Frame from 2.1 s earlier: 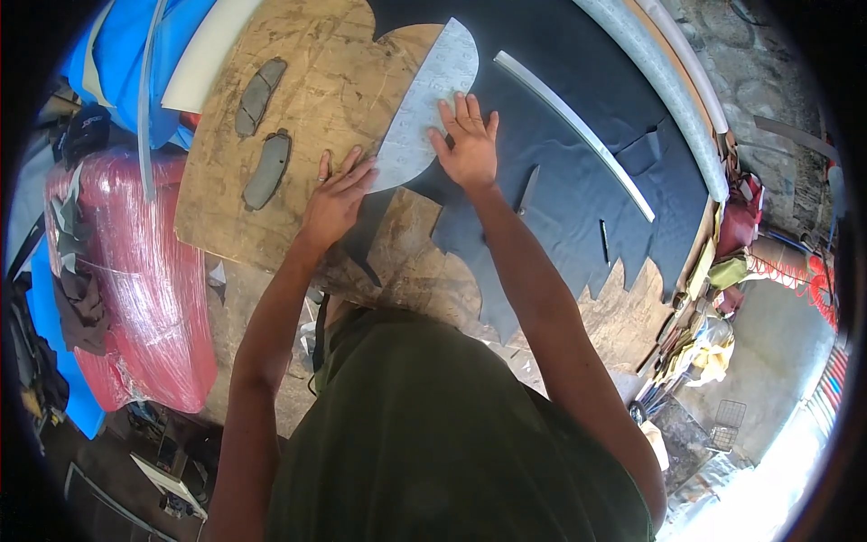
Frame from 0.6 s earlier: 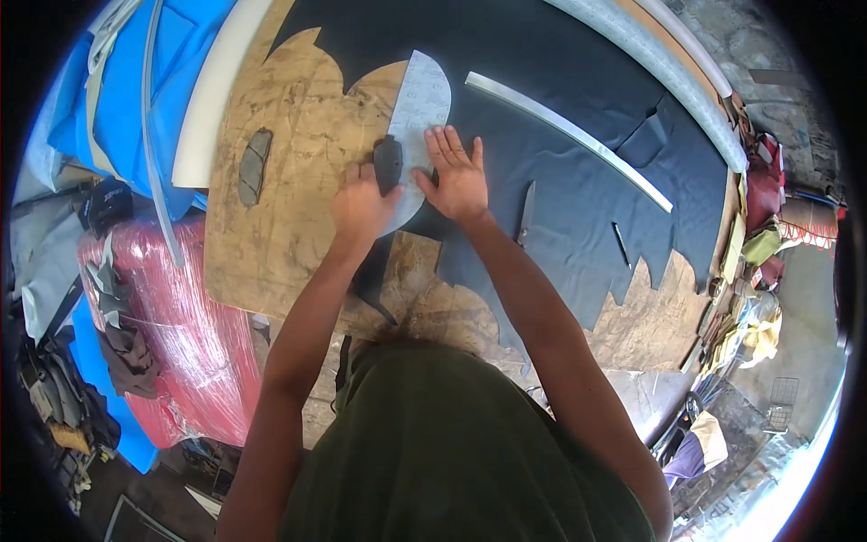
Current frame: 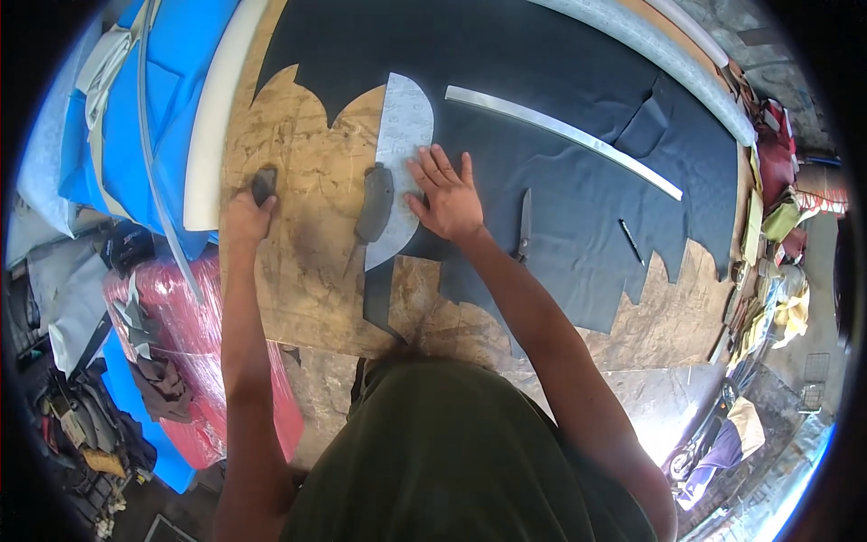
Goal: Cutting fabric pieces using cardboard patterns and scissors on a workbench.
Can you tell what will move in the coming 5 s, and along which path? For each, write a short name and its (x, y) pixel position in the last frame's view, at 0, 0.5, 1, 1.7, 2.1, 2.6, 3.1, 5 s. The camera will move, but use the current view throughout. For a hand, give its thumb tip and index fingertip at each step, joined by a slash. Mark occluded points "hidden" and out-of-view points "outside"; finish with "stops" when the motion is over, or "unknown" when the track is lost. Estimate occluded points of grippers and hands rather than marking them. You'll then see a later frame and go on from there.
gray grooved brake pad weight: (263, 187) (400, 122) (389, 122) (384, 130) stops
black-handled scissors: (524, 234) (524, 234) (524, 234) (510, 264) (370, 150) (372, 130) (371, 125) (331, 293)
left hand: (270, 202)/(251, 196) (387, 136)/(386, 112) (374, 134)/(366, 114) (345, 109)/(351, 89) stops
right hand: (405, 197)/(408, 159) (401, 197)/(404, 159) (446, 193)/(453, 167) (510, 282)/(515, 253) (380, 175)/(387, 156) (370, 158)/(384, 134) (368, 153)/(383, 127) (300, 304)/(310, 310)

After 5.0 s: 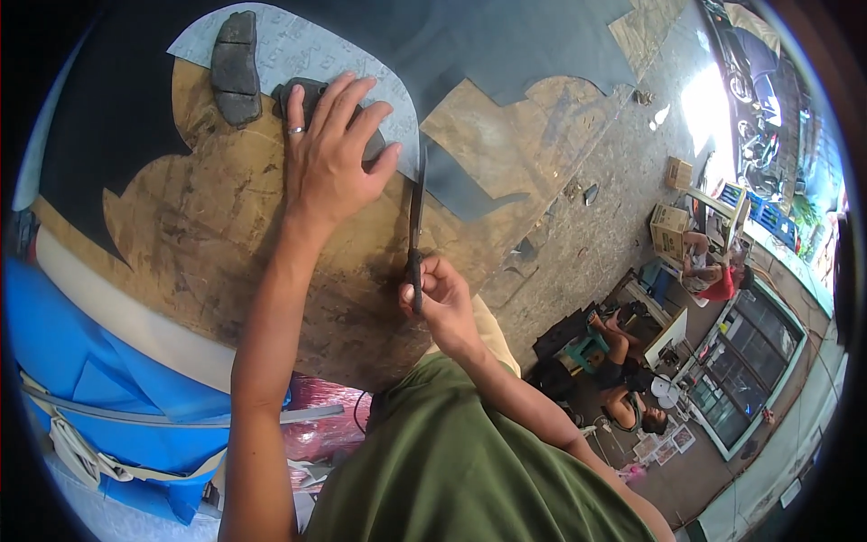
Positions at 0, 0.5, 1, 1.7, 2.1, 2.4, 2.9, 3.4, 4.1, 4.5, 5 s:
gray grooved brake pad weight: (236, 68) (236, 68) (236, 68) (236, 68) (236, 68) (236, 68) (236, 68) (236, 68) (241, 64) (240, 99) (234, 93)
black-handled scissors: (415, 241) (423, 226) (428, 212) (435, 186) (442, 179) (448, 157) (449, 140) (450, 121) (417, 90) (395, 73) (377, 58)
right hand: (403, 291)/(416, 282) (412, 275)/(425, 264) (424, 263)/(437, 253) (439, 241)/(450, 232) (453, 229)/(465, 222) (459, 205)/(469, 196) (475, 179)/(485, 170) (471, 150)/(482, 142) (451, 127)/(456, 115) (426, 111)/(437, 99) (403, 86)/(413, 73)

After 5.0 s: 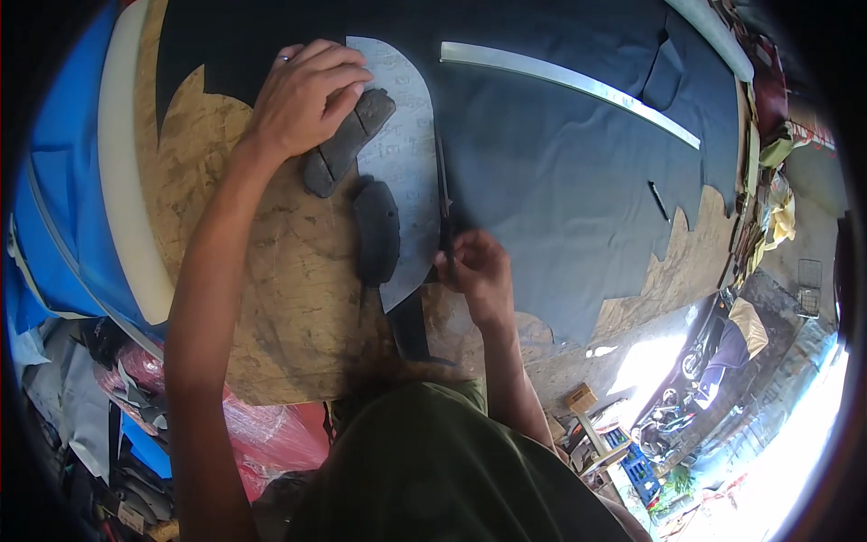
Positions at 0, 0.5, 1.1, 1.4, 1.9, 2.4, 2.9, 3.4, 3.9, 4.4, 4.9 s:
dark brake pad weight: (377, 232) (377, 232) (377, 232) (377, 232) (377, 232) (377, 232) (377, 232) (377, 232) (377, 232) (377, 232) (345, 205)
gray grooved brake pad weight: (348, 141) (348, 141) (348, 141) (348, 141) (348, 141) (348, 141) (348, 141) (348, 141) (355, 125) (241, 308) (241, 308)
black-handled scissors: (446, 214) (454, 179) (463, 138) (466, 116) (465, 94) (464, 67) (453, 48) (447, 47) (545, 227) (540, 234) (540, 234)
left hand: (352, 85)/(366, 75) (354, 100)/(367, 82) (352, 104)/(365, 85) (351, 105)/(365, 85) (352, 108)/(364, 85) (354, 108)/(365, 86) (358, 109)/(366, 89) (359, 106)/(363, 89) (359, 126)/(350, 97) (310, 223)/(291, 217) (340, 224)/(313, 199)

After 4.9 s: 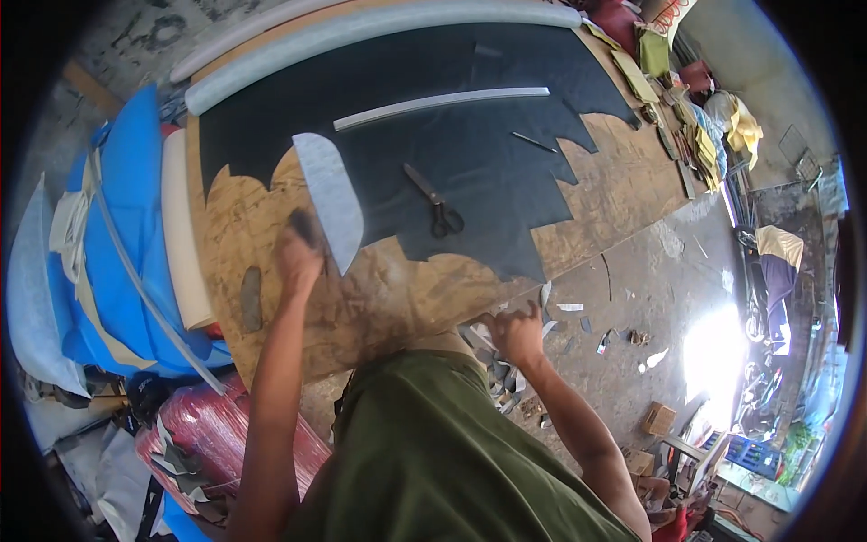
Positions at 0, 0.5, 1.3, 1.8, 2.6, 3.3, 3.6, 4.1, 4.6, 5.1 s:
curved pattern piece, pale gray with black reverse: (332, 199) (317, 189) (335, 224) (335, 226) (295, 254) (324, 297) (318, 283) stops
dark brake pad weight: (303, 229) (260, 273) stops
black pen: (534, 142) (526, 143) (493, 175) (450, 247) (432, 279) (357, 184) (342, 187) (356, 177) (346, 185) (343, 184)
left hand: (309, 252)/(290, 239) (349, 232)/(338, 228) (365, 288)/(356, 287) (370, 287)/(362, 286) (302, 315)/(312, 317) (323, 253)/(312, 228) (318, 226)/(309, 190) stops
right hand: (485, 320)/(493, 322) (538, 161)/(536, 151) (493, 194)/(493, 186) (456, 273)/(453, 266) (435, 280)/(429, 270) (341, 193)/(338, 188) (330, 193)/(330, 191) (342, 178)/(347, 177) (324, 189)/(321, 186) (325, 196)/(325, 193)

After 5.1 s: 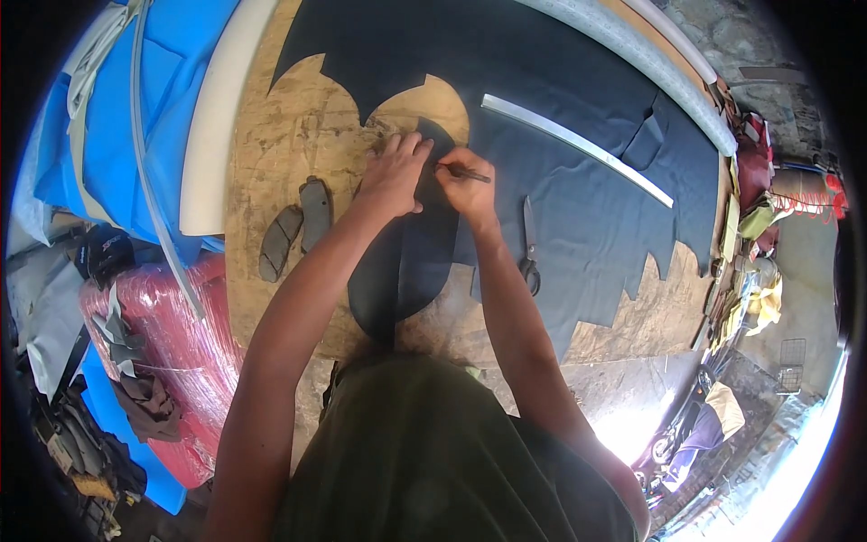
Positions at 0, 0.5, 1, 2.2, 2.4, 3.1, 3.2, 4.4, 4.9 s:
curved pattern piece, pale gray with black reverse: (378, 257) (378, 257) (381, 244) (173, 359) (104, 371) (124, 355) stops
black-handled scissors: (530, 249) (530, 249) (530, 249) (530, 249) (530, 249) (530, 249) (530, 249) (374, 247) (388, 282)
black pen: (465, 172) (472, 187) (454, 278) (306, 390) (326, 390) (491, 411) (527, 380) (627, 286) (627, 286)
long metal ruler: (585, 144) (585, 144) (585, 144) (585, 144) (585, 144) (585, 144) (585, 144) (624, 173) (676, 219)
curved black leather piece: (429, 233) (429, 233) (435, 221) (164, 404) (107, 398) hidden hidden hidden hidden
left hand: (412, 204)/(428, 143) (415, 202)/(429, 146) (352, 279)/(342, 282) (145, 412)/(140, 394) (102, 408)/(100, 398) (279, 312)/(256, 294) (415, 307)/(422, 291) (415, 231)/(394, 218) (614, 169)/(607, 160)
right hand: (440, 174)/(441, 171) (450, 184)/(451, 183) (449, 257)/(458, 233) (356, 352)/(326, 325) (368, 351)/(345, 323) (490, 372)/(490, 355) (534, 352)/(526, 346) (620, 190)/(624, 169) (665, 252)/(670, 237)

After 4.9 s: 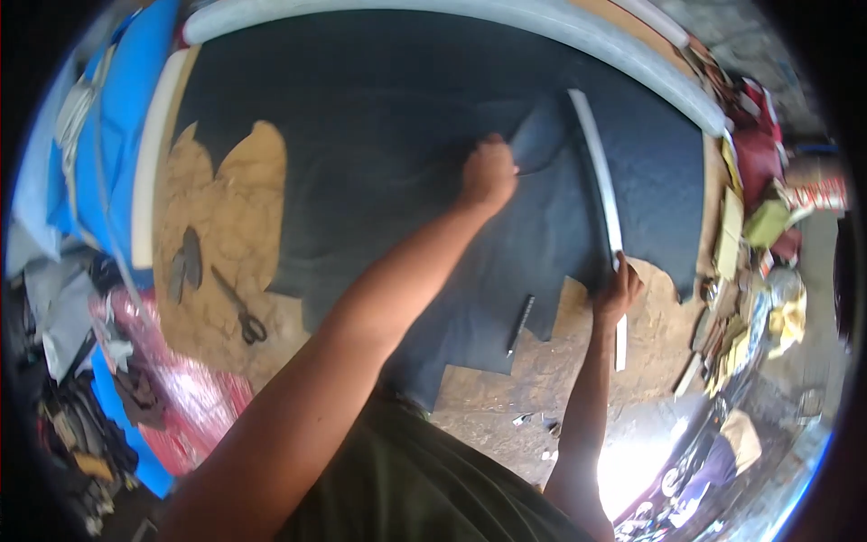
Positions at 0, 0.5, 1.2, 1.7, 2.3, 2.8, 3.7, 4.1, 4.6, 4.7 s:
dark brake pad weight: (192, 257) (192, 257) (192, 257) (192, 257) (192, 257) (192, 257) (200, 241) (208, 214) (328, 161) (339, 137)
second curved pattern piece, black with pale gray reverse: (536, 133) (326, 194) (308, 215) (297, 221) (307, 218) (294, 229) (289, 234) stops
left hand: (506, 168)/(493, 158) (328, 230)/(325, 205) (357, 311)/(343, 284) (370, 337)/(340, 304) unknown
right hand: (610, 272)/(615, 251) (429, 163)/(430, 171) (335, 155)/(340, 123) (327, 218)/(324, 189) (322, 227)/(320, 193) (320, 229)/(319, 194) (340, 242)/(337, 212) (338, 253)/(334, 225) stops

